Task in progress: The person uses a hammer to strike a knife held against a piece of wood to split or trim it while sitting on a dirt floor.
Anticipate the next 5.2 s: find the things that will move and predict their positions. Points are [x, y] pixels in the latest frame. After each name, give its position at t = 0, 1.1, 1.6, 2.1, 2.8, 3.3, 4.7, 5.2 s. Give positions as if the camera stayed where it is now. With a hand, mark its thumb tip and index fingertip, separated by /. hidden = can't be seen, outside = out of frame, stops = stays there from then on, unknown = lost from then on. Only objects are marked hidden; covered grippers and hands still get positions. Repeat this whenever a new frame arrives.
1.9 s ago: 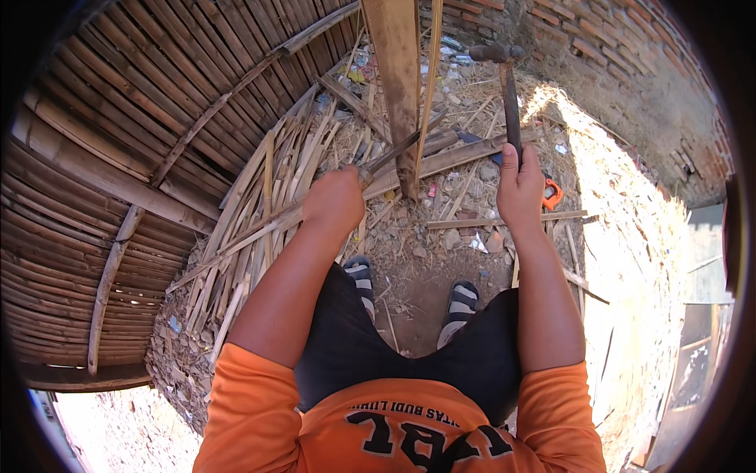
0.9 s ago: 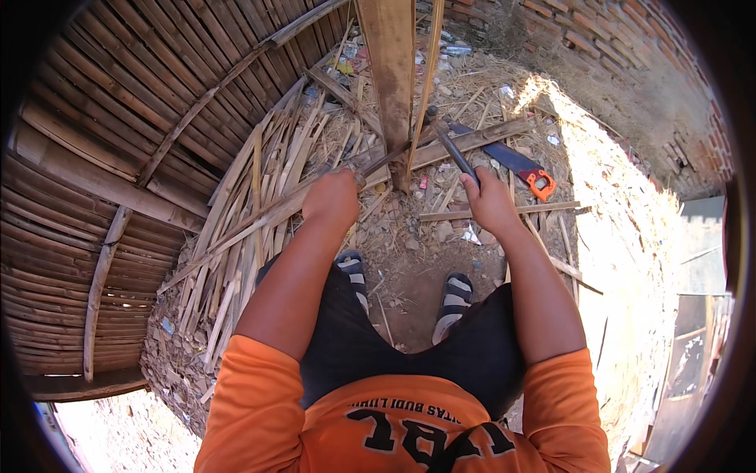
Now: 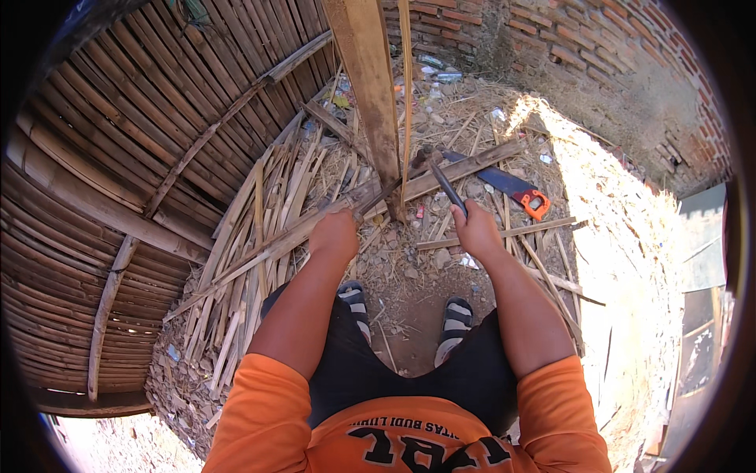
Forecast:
hammer: [444, 182] [469, 140] [463, 125] [446, 148] [437, 204] [437, 184] [436, 184] [452, 171]
right hand: [455, 203]/[468, 208] [466, 178]/[471, 187] [463, 159]/[470, 172] [453, 180]/[462, 192] [450, 220]/[462, 227] [444, 207]/[454, 213] [444, 205]/[453, 216] [455, 193]/[465, 207]

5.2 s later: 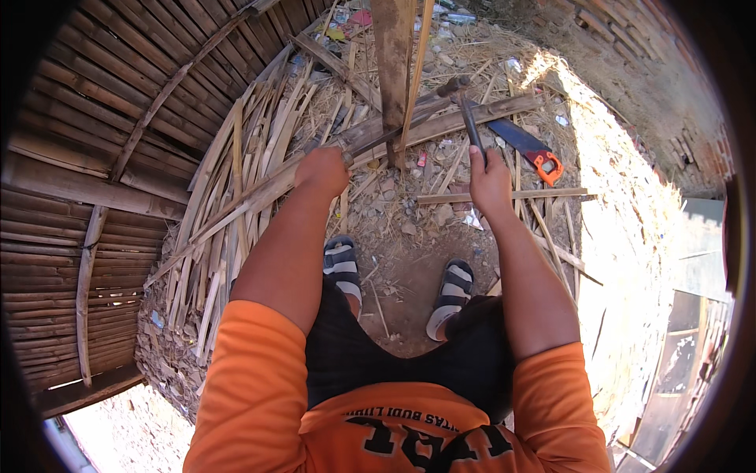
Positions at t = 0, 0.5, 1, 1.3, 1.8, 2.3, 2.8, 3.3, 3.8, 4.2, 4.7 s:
hammer: [469, 121] [474, 106] [479, 96] [459, 119] [471, 94] [479, 92] [491, 107] [456, 135] [447, 150] stops
right hand: [471, 147]/[480, 164] [475, 138]/[480, 156] [475, 133]/[478, 147] [464, 147]/[474, 159] [472, 132]/[475, 149] [470, 135]/[473, 150] [472, 145]/[477, 155] [457, 167]/[467, 178] [453, 175]/[465, 183] stops

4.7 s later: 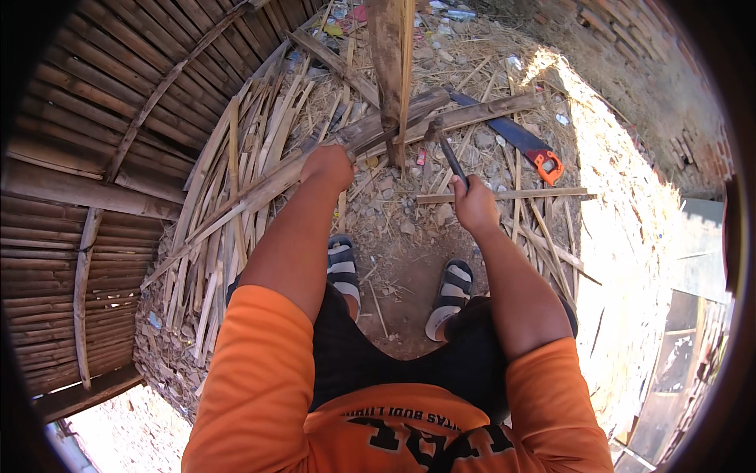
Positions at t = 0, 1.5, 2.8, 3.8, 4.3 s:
hammer: [449, 154] [489, 113] [488, 111] [452, 150] [454, 151]
knife with wooden handle: [363, 147] [372, 153] [371, 153] [379, 155] [378, 157]
right hand: [457, 176]/[467, 188] [474, 150]/[476, 164] [473, 149]/[475, 164] [460, 170]/[469, 182] [457, 175]/[467, 186]

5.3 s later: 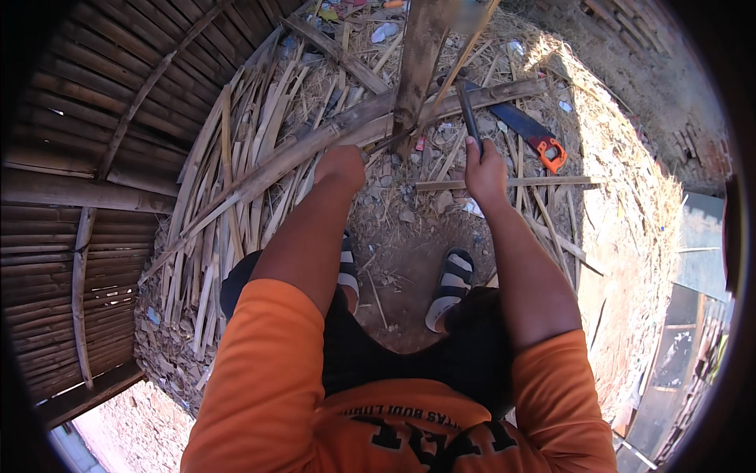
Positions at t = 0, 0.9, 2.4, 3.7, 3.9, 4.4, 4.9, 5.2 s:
hammer: [467, 112] [464, 117] [442, 143] [438, 146] [462, 113] [466, 112] [454, 124] [452, 126]
right hand: [469, 139]/[476, 153] [465, 142]/[471, 154] [450, 161]/[458, 174] [448, 157]/[457, 169] [458, 143]/[463, 156] [458, 142]/[462, 157] [449, 155]/[455, 167] [452, 151]/[457, 163]

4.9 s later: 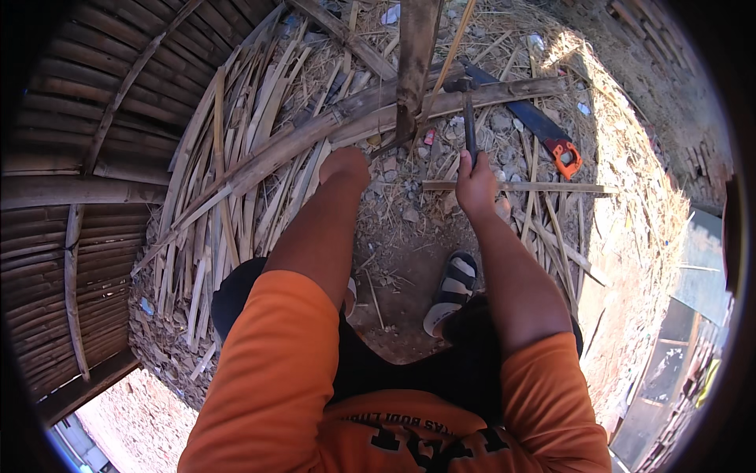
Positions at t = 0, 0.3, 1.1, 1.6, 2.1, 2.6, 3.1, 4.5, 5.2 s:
hammer: [469, 121] [467, 122] [456, 139] [459, 149] [479, 191] [493, 187] [519, 179] [527, 182] [529, 177]
knife with wooden handle: [382, 149] [381, 150] [384, 155] [387, 162] [406, 148] [431, 177] [469, 224] [445, 178] [443, 180]
left hand: [360, 172]/[353, 167] [363, 174]/[352, 168] [359, 177]/[356, 171] [364, 186]/[354, 179] [380, 175]/[373, 170] [385, 173]/[366, 175] [463, 262]/[443, 232] unknown
right hand: [461, 154]/[466, 166] [464, 150]/[469, 162] [458, 161]/[464, 174] [460, 167]/[462, 180] [486, 195]/[480, 213] [473, 196]/[468, 209] [463, 215]/[468, 218] [460, 251]/[485, 227] [462, 249]/[488, 231]

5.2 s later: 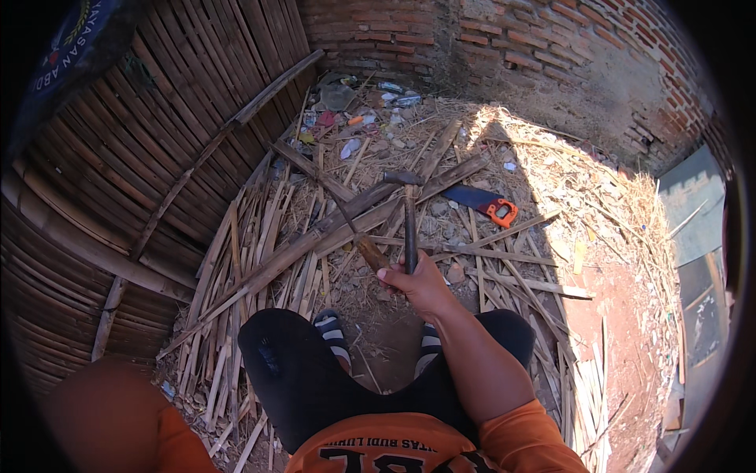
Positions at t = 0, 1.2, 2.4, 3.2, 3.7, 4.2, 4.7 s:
hammer: [410, 221] [405, 226] [503, 177] [519, 181] [518, 179] [510, 176] [532, 180]
knife with wooden handle: [359, 238] [360, 241] [452, 179] [471, 185] [471, 184] [459, 181] [479, 183]
wide bamboo plank: [430, 166] [430, 166] [430, 166] [430, 166] [422, 166] [380, 142] [275, 128]
thin bamboo strip: [490, 253] [490, 253] [490, 253] [455, 277] stops
left hand: [316, 319]/[323, 275] [322, 322]/[325, 293] unknown
right hand: [380, 273]/[401, 263] [371, 276]/[391, 266] [469, 213]/[485, 211] [491, 217]/[506, 217] [490, 215]/[505, 216] [479, 208]/[490, 205] [496, 207]/[509, 211]

